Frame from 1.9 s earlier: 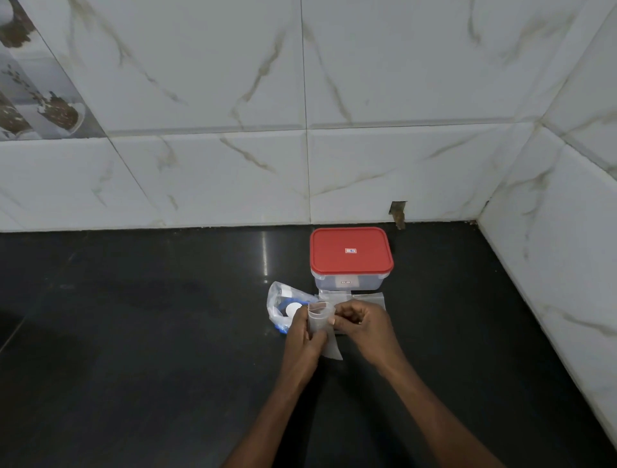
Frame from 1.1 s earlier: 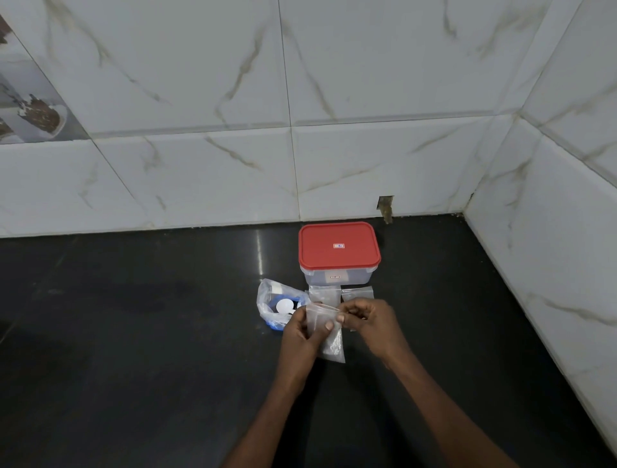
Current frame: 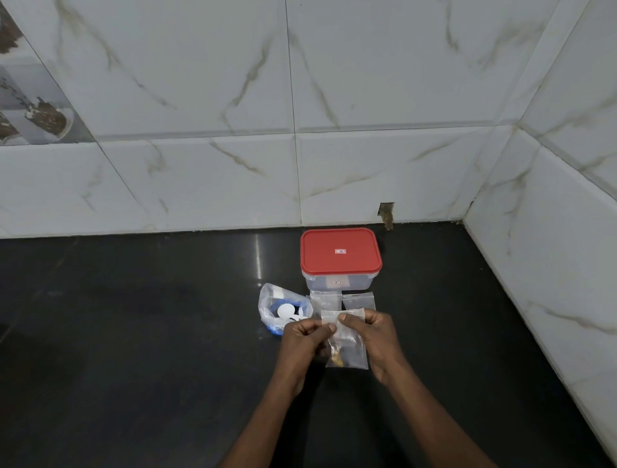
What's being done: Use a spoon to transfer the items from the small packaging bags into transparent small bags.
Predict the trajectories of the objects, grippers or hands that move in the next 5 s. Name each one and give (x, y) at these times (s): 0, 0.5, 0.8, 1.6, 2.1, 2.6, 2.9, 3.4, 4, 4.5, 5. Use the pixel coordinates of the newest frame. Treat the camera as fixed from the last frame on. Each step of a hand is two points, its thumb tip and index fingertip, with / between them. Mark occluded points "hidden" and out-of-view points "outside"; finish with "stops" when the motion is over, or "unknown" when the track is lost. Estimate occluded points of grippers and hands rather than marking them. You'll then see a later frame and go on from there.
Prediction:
small clear zip bag: (345, 339) (349, 346) (346, 344) (342, 337) (340, 335) (334, 340) (334, 342) (338, 341) (338, 344) (347, 339) (333, 308)
left hand: (334, 326)/(335, 334) (331, 329)/(333, 332) (330, 329)/(333, 331) (332, 324)/(335, 324) (325, 324)/(327, 328) (330, 326)/(334, 324) (331, 329)/(334, 327) (338, 330)/(335, 331) (331, 333)/(331, 331) (333, 329)/(336, 332) (274, 304)/(270, 296)
right hand: (340, 318)/(337, 318) (336, 326)/(335, 326) (332, 326)/(332, 327) (338, 321)/(335, 321) (332, 319)/(332, 323) (334, 323)/(332, 325) (341, 324)/(339, 328) (341, 325)/(340, 328) (344, 328)/(345, 332) (353, 327)/(351, 327) (349, 312)/(347, 316)

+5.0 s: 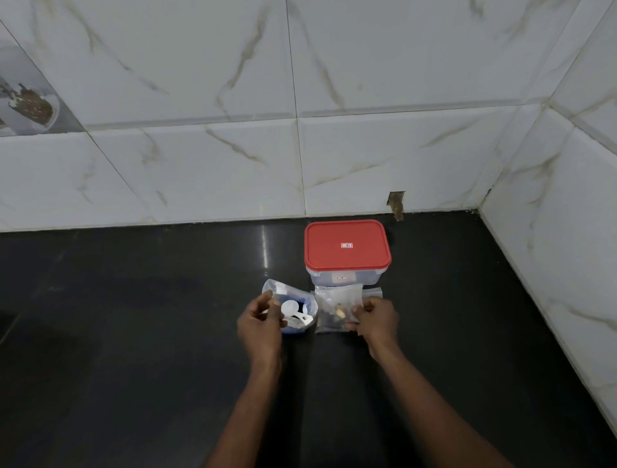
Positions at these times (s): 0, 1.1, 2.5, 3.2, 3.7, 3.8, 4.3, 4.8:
small clear zip bag: (338, 307) (309, 304) stops
small clear zip bag: (372, 294) (346, 324) (299, 343) (272, 331) (272, 337) stops
left hand: (276, 303)/(272, 294) (334, 307)/(337, 313) (320, 342)/(302, 313) (282, 324)/(273, 311) (279, 327)/(276, 317) (280, 326)/(277, 316) (279, 329)/(281, 320) (279, 333)/(284, 323)
right hand: (356, 310)/(353, 314) (361, 324)/(358, 320) (312, 318)/(306, 314) (299, 315)/(305, 308) (318, 344)/(307, 325) (314, 348)/(304, 327) (313, 347)/(307, 327) (315, 316)/(310, 320)

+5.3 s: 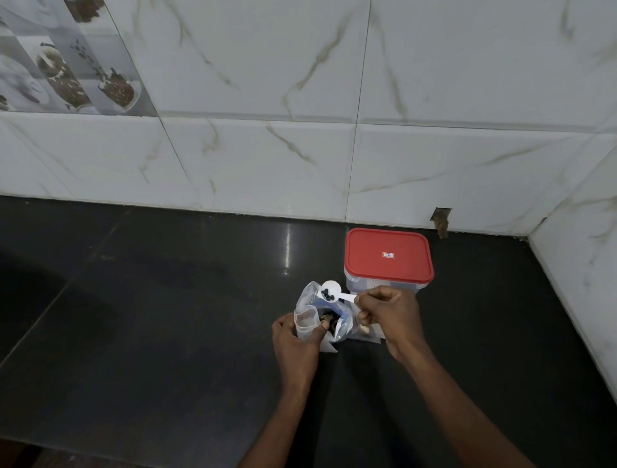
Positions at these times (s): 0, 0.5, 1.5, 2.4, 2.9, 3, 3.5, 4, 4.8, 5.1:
small clear zip bag: (311, 328) (316, 329) (307, 332) (313, 330) (319, 332) (319, 333) (311, 347) (329, 355) (328, 348) (326, 333)
white plastic spoon: (338, 293) (318, 311) (326, 309) (330, 312) (323, 314) (323, 314) (334, 314) (332, 323) (338, 303) (334, 312)
left hand: (329, 318)/(313, 314) (326, 320)/(313, 314) (318, 321)/(313, 318) (324, 321)/(311, 314) (335, 325)/(319, 323) (335, 326)/(320, 325) (325, 339)/(319, 341) (343, 349)/(337, 340) (343, 340)/(326, 336) (343, 326)/(329, 323)
right hand: (358, 301)/(356, 301) (339, 331)/(335, 322) (340, 347)/(334, 328) (346, 314)/(342, 316) (343, 333)/(339, 328) (345, 335)/(339, 328) (348, 320)/(347, 322) (342, 320)/(338, 321) (359, 305)/(356, 307) (352, 324)/(349, 322)

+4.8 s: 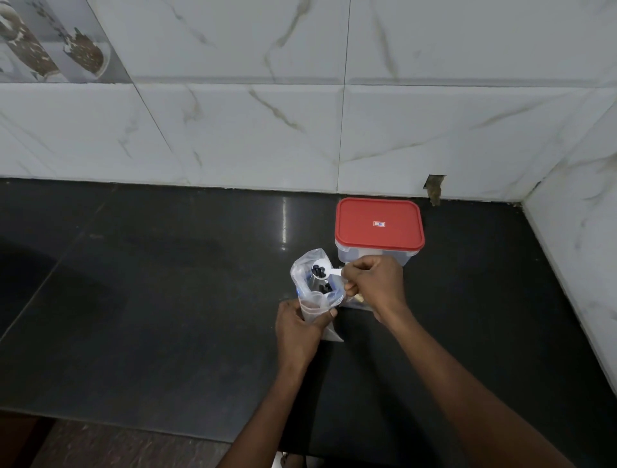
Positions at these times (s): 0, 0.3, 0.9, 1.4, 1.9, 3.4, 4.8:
small clear zip bag: (318, 316) (316, 302) (317, 296) (311, 304) (325, 302) (367, 314) (382, 325)
white plastic spoon: (327, 272) (322, 280) (322, 271) (321, 280) hidden (322, 287) (322, 287)
left hand: (333, 308)/(316, 305) (333, 295)/(319, 293) (337, 290)/(322, 285) (331, 300)/(317, 291) (347, 309)/(328, 289) (360, 307)/(359, 312) (360, 310)/(362, 311)
right hand: (348, 273)/(345, 275) (340, 291)/(337, 289) (346, 292)/(345, 285) (331, 279)/(333, 275) (339, 295)/(336, 294) (370, 300)/(367, 294) (375, 307)/(371, 304)

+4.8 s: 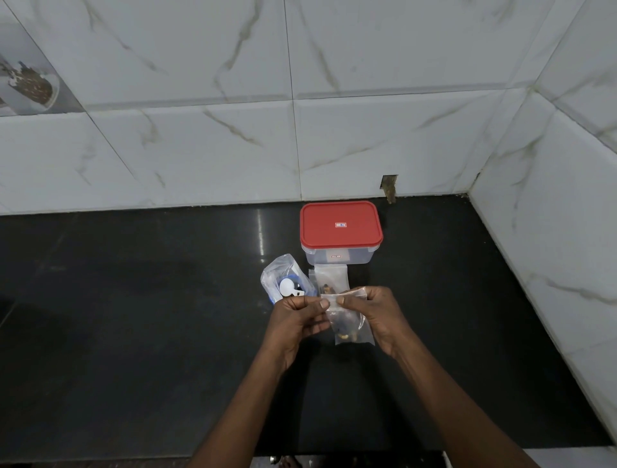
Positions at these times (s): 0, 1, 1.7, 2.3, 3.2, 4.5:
small clear zip bag: (348, 317) (340, 316) (332, 316) (329, 323) (328, 320) (329, 309)
right hand: (340, 300)/(337, 299) (330, 298)/(330, 299) (327, 302)/(326, 302) (336, 302)/(331, 303) stops

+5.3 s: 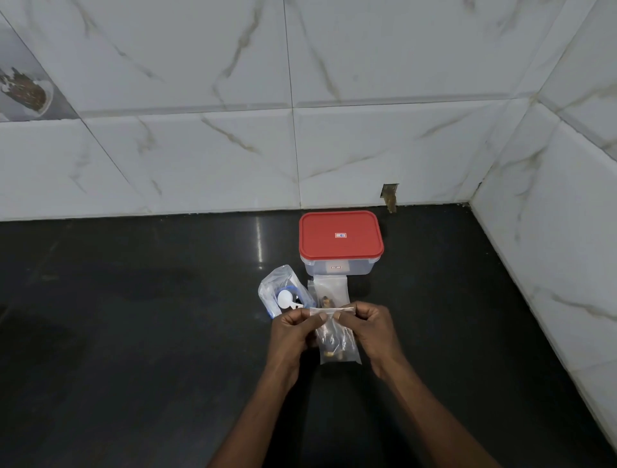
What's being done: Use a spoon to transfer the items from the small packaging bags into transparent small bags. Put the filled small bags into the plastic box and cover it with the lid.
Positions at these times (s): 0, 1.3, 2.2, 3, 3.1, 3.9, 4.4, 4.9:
small clear zip bag: (335, 336) (321, 288) (299, 286) stops
white plastic spoon: (289, 301) (289, 301) (360, 292) (360, 297) (360, 297) (360, 297) (360, 297) hidden
blue and white packaging bag: (284, 292) (287, 298) (277, 301) (271, 298) (271, 292) (294, 294) (306, 271) (298, 289)
left hand: (328, 320)/(327, 322) (270, 294)/(262, 296) (247, 291)/(257, 299) (254, 298)/(256, 298) (257, 286)/(259, 291) (279, 291)/(280, 293) (290, 268)/(289, 278) (274, 294)/(267, 292)
right hand: (336, 314)/(334, 314) (335, 291)/(343, 290) (373, 308)/(369, 312) (296, 291)/(296, 299) (296, 285)/(297, 289) (322, 282)/(317, 283) (328, 268)/(321, 264) (318, 279)/(313, 272)

